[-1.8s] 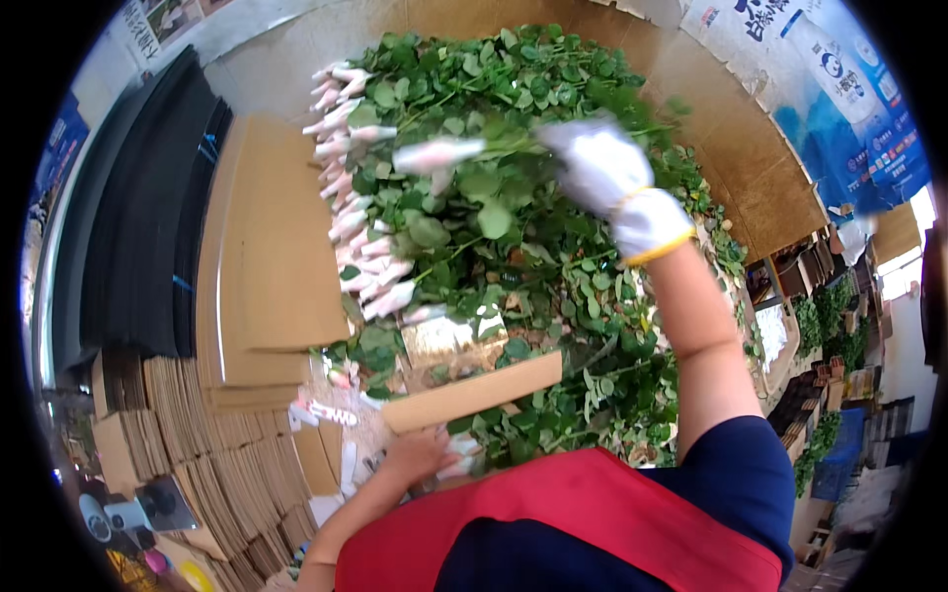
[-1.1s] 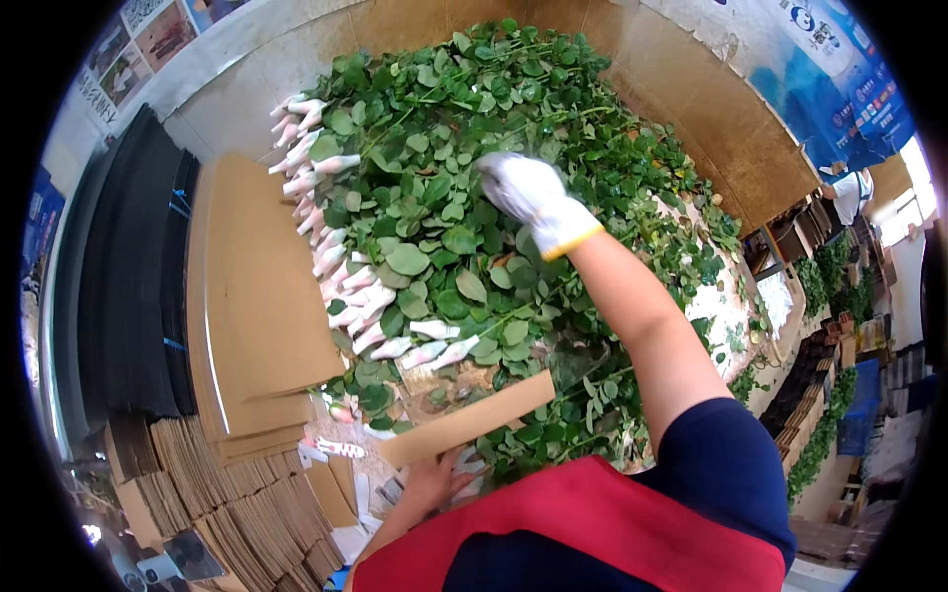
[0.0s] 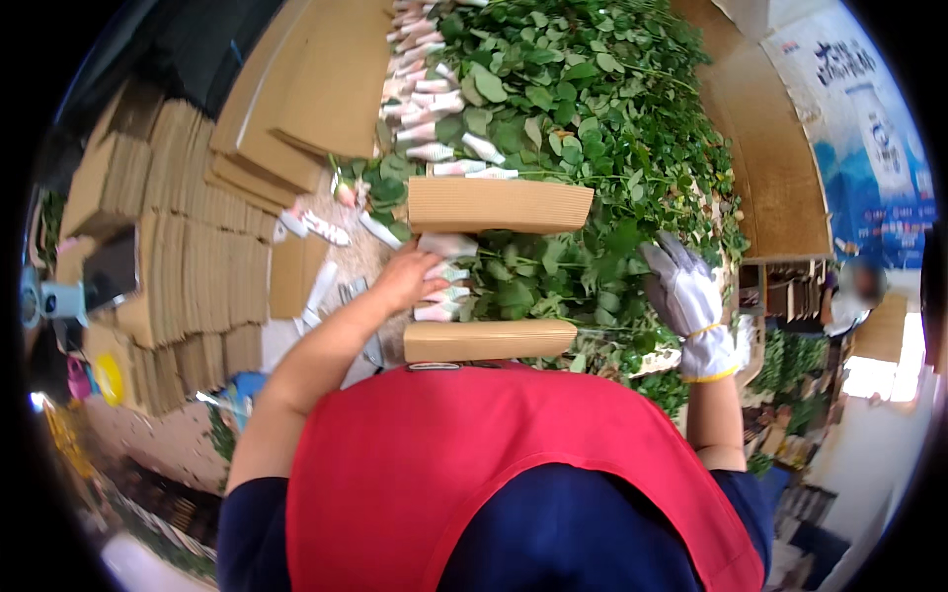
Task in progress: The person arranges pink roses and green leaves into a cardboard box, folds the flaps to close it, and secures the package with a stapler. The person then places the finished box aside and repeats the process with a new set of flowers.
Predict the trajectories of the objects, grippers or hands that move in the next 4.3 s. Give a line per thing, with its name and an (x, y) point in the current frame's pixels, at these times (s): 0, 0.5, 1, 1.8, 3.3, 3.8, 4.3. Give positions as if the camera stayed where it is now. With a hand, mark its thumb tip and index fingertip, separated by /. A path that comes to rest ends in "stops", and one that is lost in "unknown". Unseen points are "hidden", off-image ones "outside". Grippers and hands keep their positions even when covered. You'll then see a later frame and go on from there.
pink rose with leafy stem: hidden (494, 271) (474, 286) (470, 289) (472, 290) (461, 299) (461, 299)
white foam net sleeve: hidden (477, 304) (455, 317) (455, 317) (348, 327) hidden hidden
left hand: (439, 285)/(441, 258) (448, 294)/(456, 260) (445, 279)/(427, 267) (404, 259)/(400, 270) (339, 315)/(344, 299) (445, 295)/(454, 265) (440, 298)/(448, 262)
right hand: (665, 275)/(652, 250) (522, 296)/(512, 286) (493, 315)/(464, 288) (494, 311)/(464, 286) (487, 312)/(459, 290) (504, 303)/(478, 286) (485, 247)/(469, 228)

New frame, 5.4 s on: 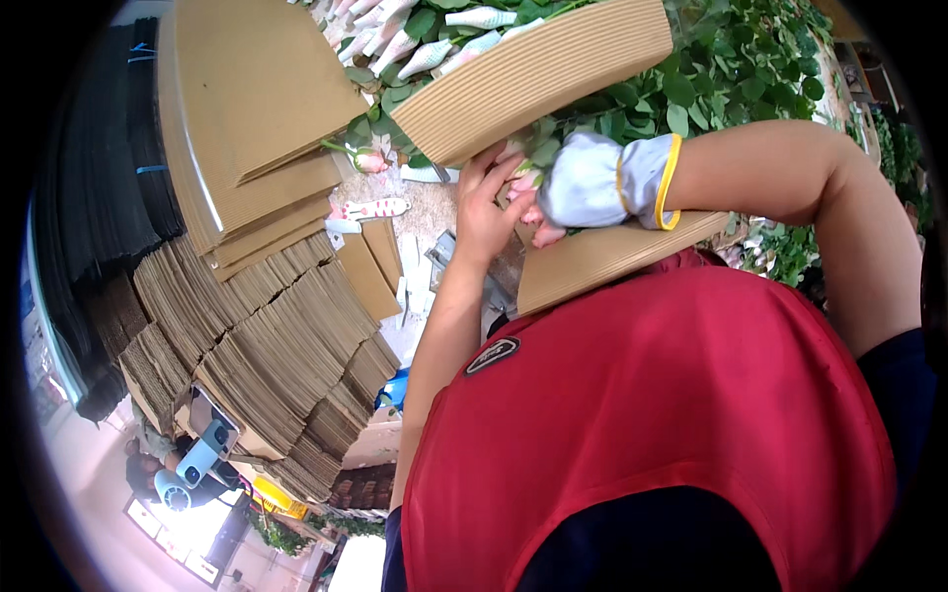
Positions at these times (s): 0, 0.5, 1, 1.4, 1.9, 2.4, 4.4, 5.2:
corrugated cardboard wrapper: (545, 118) (545, 118) (545, 118) (545, 118) (545, 118) (533, 148) (526, 82) (526, 82)
small cardboard divider: (370, 268) (370, 268) (370, 268) (370, 268) (370, 268) (370, 268) (367, 289) (565, 186)
left hand: (528, 194)/(519, 159) (544, 216)/(527, 181) (543, 217)/(526, 181) (542, 216)/(526, 182) (550, 209)/(532, 174) (557, 207)/(542, 178) (583, 210)/(552, 135) (552, 228)/(526, 165)
right hand: (541, 241)/(547, 210) (560, 240)/(568, 213) (547, 238)/(577, 215) (541, 203)/(553, 186) (548, 158)/(536, 136) (499, 165)/(470, 109) (387, 265)/(375, 262) (587, 187)/(610, 183)

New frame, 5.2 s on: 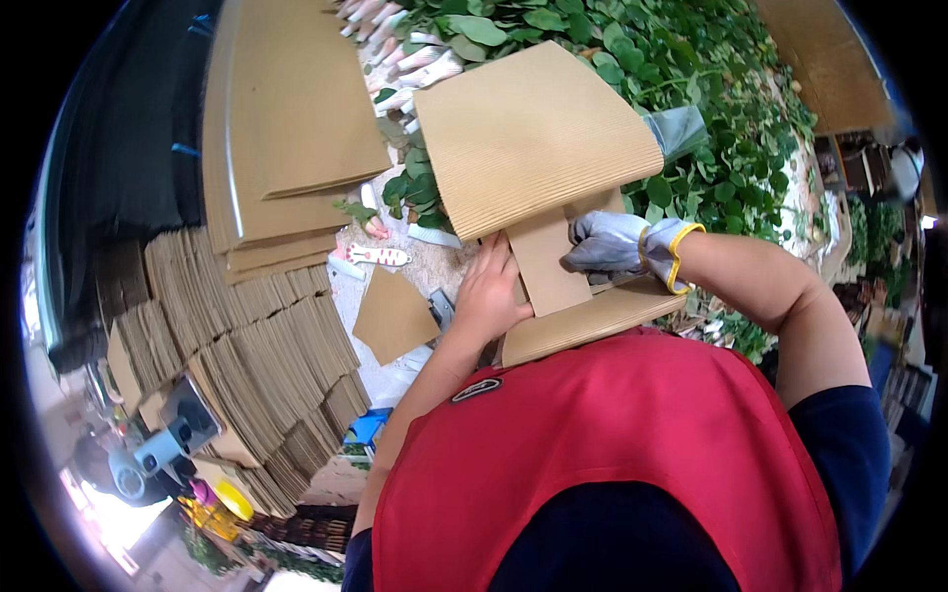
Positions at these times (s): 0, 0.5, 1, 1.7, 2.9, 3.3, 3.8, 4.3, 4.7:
corrugated cardboard wrapper: (545, 178) (545, 178) (545, 178) (529, 145) (551, 191) stops
small cardboard divider: (551, 263) (545, 266) (545, 268) (560, 244) stops
pink rose with leafy stem: hidden hidden hidden hidden (672, 52) (614, 277) (596, 286) stops
pink rose with leafy stem: hidden hidden hidden hidden (598, 90) (598, 90) (639, 194) (630, 250) (615, 258)
white foam net sleeve: hidden hidden hidden hidden (543, 20) (526, 302) stops
left hand: (532, 299)/(519, 240) (528, 314)/(535, 250) (527, 316)/(529, 274) (547, 247)/(536, 193) (525, 302)/(528, 292) (530, 310)/(532, 284) (529, 327)/(529, 305) (528, 313)/(533, 267) (533, 322)/(529, 280)
right hand: (570, 267)/(590, 265) (573, 278)/(582, 265) (599, 200)/(567, 160) outside (836, 113)/(834, 97) (665, 98)/(646, 63) (724, 190)/(711, 162) (666, 107)/(658, 93) (768, 68)/(756, 42)

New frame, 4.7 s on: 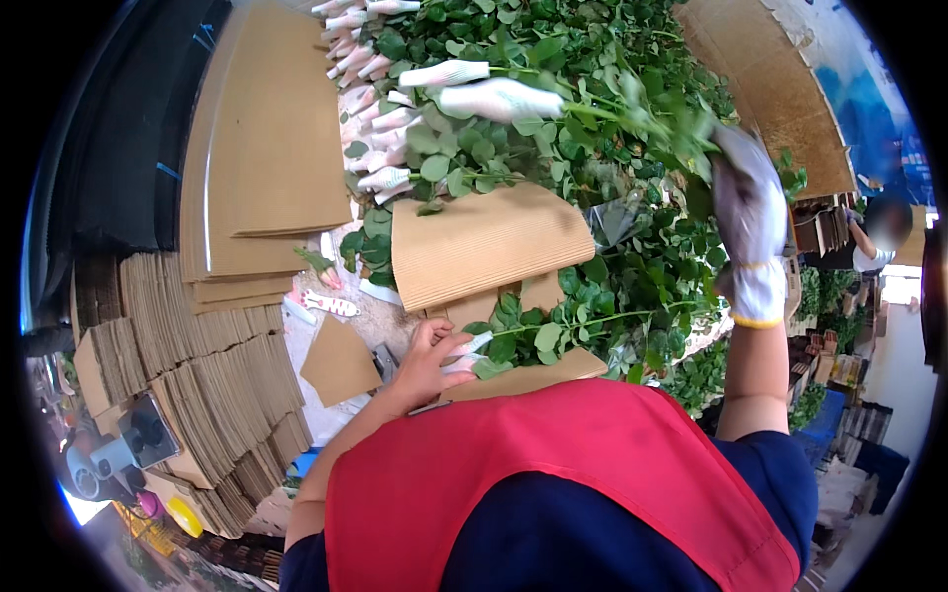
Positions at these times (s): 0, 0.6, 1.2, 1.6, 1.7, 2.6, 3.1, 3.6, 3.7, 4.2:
pink rose with leafy stem: (600, 114) (546, 313) (550, 312) (550, 312) (550, 312) hidden hidden hidden hidden hidden
pink rose with leafy stem: (548, 77) (557, 125) (649, 99) (532, 281) (534, 278) (544, 291) hidden hidden hidden hidden
pink rose with leafy stem: hidden hidden hidden hidden hidden hidden hidden (649, 135) (673, 120) (534, 265)
left hand: (468, 379)/(467, 339) (460, 368)/(466, 333) (463, 354)/(468, 330) (463, 344)/(466, 314) (456, 344)/(460, 314) (457, 343)/(456, 313) (465, 349)/(464, 316) (468, 347)/(465, 300) stops
right hand: (714, 157)/(706, 133) (610, 282)/(597, 268) (677, 183)/(669, 160) (597, 287)/(603, 283) (595, 286)/(598, 280) (618, 179)/(616, 163) (618, 53)/(613, 18) (744, 167)/(733, 139) (784, 189)/(777, 158) (607, 254)/(610, 242)

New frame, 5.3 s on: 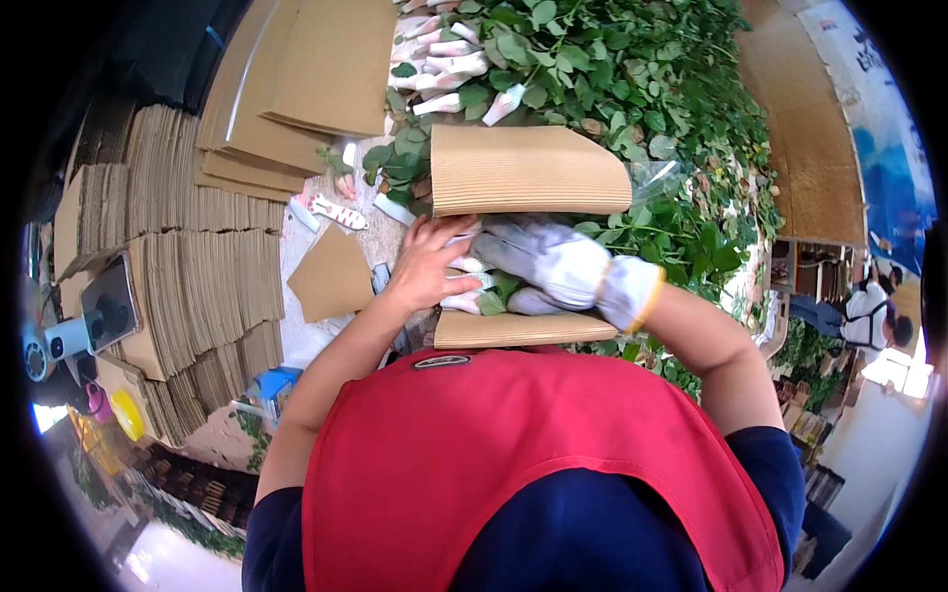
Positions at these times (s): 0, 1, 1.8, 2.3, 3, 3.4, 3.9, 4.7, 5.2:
open pink rose with leafy stem: hidden hidden (482, 262) (482, 262) (482, 245) (493, 305) (521, 297) (822, 398) hidden
white foam net sleeve: (462, 302) (462, 302) (467, 302) (389, 305) hidden hidden hidden hidden hidden
white foam net sleeve: hidden (455, 245) (368, 237) stops
left hand: (471, 276)/(470, 236) (431, 229)/(427, 225) (458, 308)/(448, 296) (375, 307)/(374, 289) (466, 316)/(474, 281) (460, 310)/(473, 283) (470, 283)/(479, 257) (457, 277)/(462, 253) (462, 278)/(465, 257)
right hand: (524, 293)/(492, 247) (507, 291)/(483, 244) (516, 290)/(477, 235) (511, 288)/(478, 234) (499, 263)/(496, 253) (520, 303)/(518, 297) (544, 313)/(533, 306) (823, 387)/(842, 389) (632, 243)/(631, 224)

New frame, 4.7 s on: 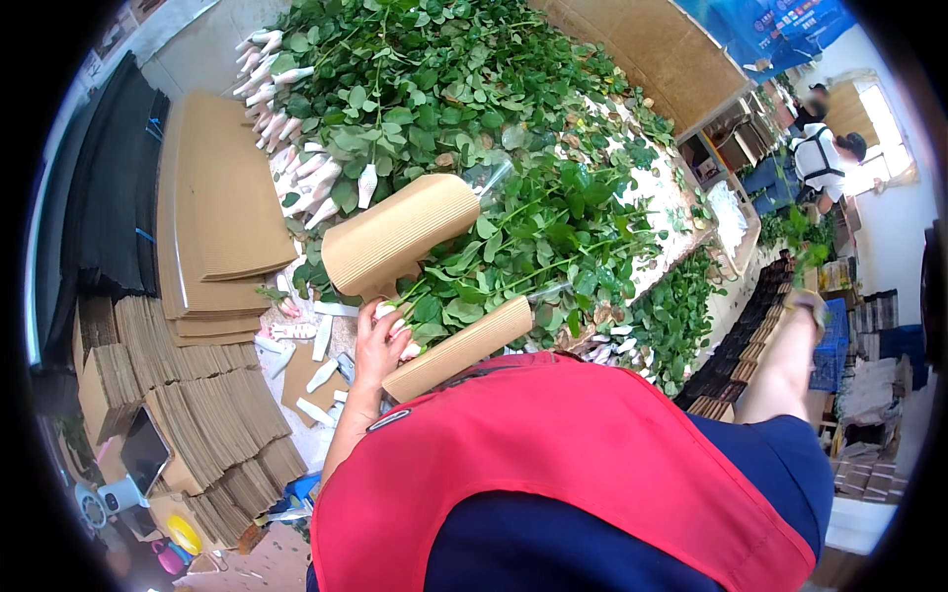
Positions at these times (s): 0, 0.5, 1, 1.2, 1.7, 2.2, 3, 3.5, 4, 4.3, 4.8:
pink rose with leafy stem: (373, 151) (373, 151) (373, 151) (388, 152) (457, 265) (436, 286) (426, 291) (425, 291) (425, 291) (408, 294) (410, 296)
white foam net sleeve: (367, 185) (367, 185) (367, 185) (373, 188) (412, 300) (416, 304) (427, 308) (341, 350) hidden hidden hidden
left hand: (407, 335)/(400, 313) (410, 334)/(403, 316) (409, 336)/(414, 322) (412, 335)/(412, 307) (412, 323)/(407, 293) (413, 315)/(407, 293) (415, 318)/(417, 295) (336, 387)/(335, 352) (410, 350)/(402, 323) (424, 342)/(414, 315) (399, 354)/(387, 328)
right hand: (797, 234)/(817, 221) (529, 229)/(519, 215) (459, 118)/(442, 93) (403, 122)/(389, 118) (499, 247)/(489, 237) (442, 288)/(444, 280) (442, 282)/(412, 280) (533, 275)/(501, 252) (472, 303)/(439, 282) (446, 296)/(427, 284) (438, 314)/(436, 307)

